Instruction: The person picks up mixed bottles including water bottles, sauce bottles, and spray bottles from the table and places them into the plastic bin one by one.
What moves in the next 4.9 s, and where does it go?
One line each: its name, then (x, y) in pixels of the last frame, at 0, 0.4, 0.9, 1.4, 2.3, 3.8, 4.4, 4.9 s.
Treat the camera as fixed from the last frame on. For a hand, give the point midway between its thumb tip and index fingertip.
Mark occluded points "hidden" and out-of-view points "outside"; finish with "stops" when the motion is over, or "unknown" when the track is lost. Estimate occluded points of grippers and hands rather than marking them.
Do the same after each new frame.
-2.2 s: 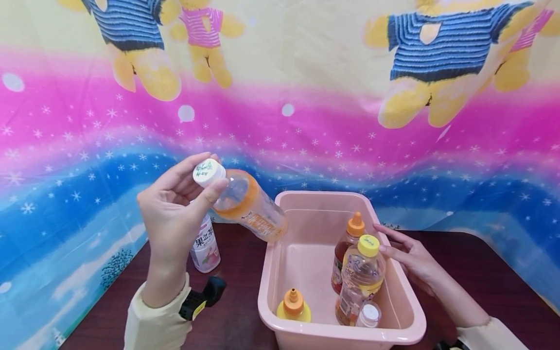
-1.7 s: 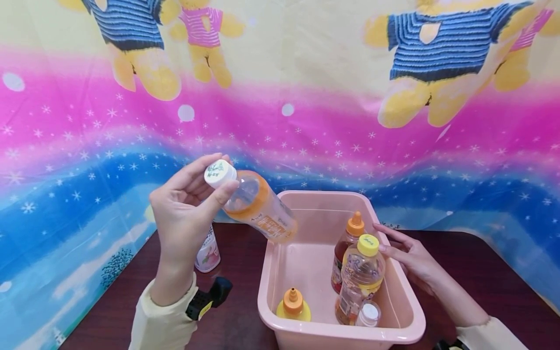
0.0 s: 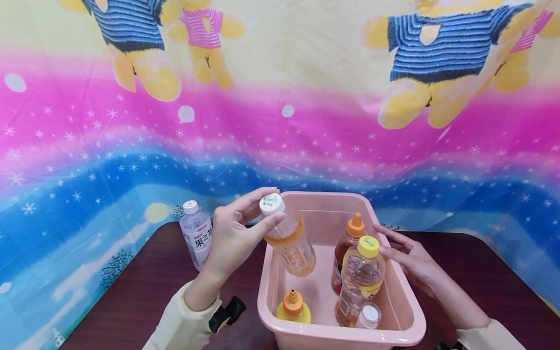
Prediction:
clear bottle with orange label and white cap: (291, 241) (291, 249) (292, 257) (292, 264) (292, 271) stops
left hand: (283, 204) (288, 211) (294, 218) (298, 225) (300, 236) (306, 240) (305, 238) (298, 232)

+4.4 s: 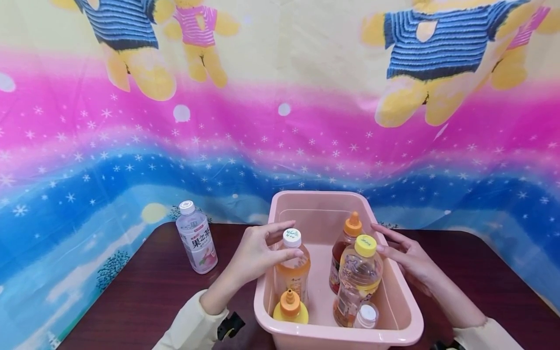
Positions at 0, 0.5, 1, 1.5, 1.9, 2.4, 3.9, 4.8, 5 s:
left hand: (302, 238) (295, 232) (285, 226) (270, 219) (259, 215) (246, 208) (213, 194) (196, 191) (193, 191)

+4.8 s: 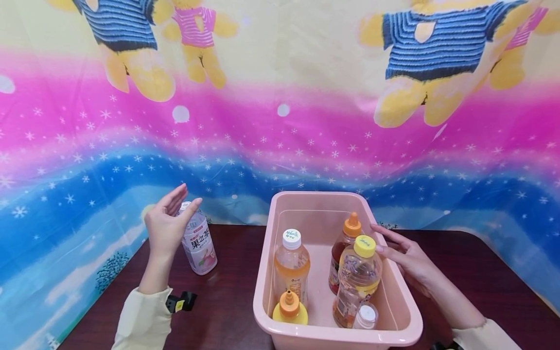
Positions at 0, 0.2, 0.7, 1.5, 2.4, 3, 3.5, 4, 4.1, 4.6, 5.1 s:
pink-labeled peach tea bottle with white cap: (198, 240) (198, 240) (198, 240) (197, 240) (200, 238) (206, 230) (207, 224) (210, 219) (211, 218) (213, 213) (216, 208)
left hand: (195, 192) (192, 192) (187, 194) (189, 203) (192, 206) (194, 197) (194, 193) (195, 189) (195, 189) (193, 184) (192, 178)

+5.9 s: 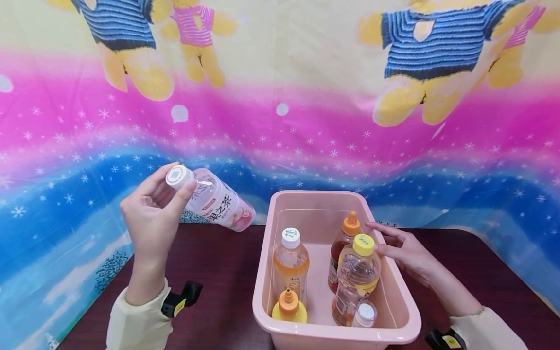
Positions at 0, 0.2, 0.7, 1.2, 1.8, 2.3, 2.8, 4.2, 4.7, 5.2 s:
pink-labeled peach tea bottle with white cap: (217, 201) (218, 201) (224, 198) (229, 195) (243, 194) (255, 195) (263, 197) (280, 207) (282, 212) (284, 216)
left hand: (187, 172) (188, 173) (192, 171) (193, 168) (207, 168) (222, 169) (234, 170) (266, 178) (276, 184) (282, 188)

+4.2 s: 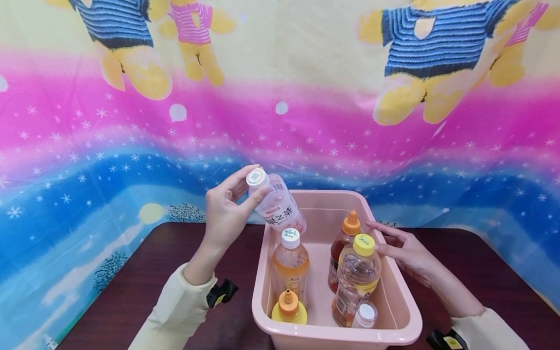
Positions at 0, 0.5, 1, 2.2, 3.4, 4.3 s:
pink-labeled peach tea bottle with white cap: (279, 207) (282, 212) (284, 216) (289, 223) (294, 229) (295, 231)
left hand: (266, 177) (275, 183) (281, 188) (293, 201) (299, 217) (298, 219)

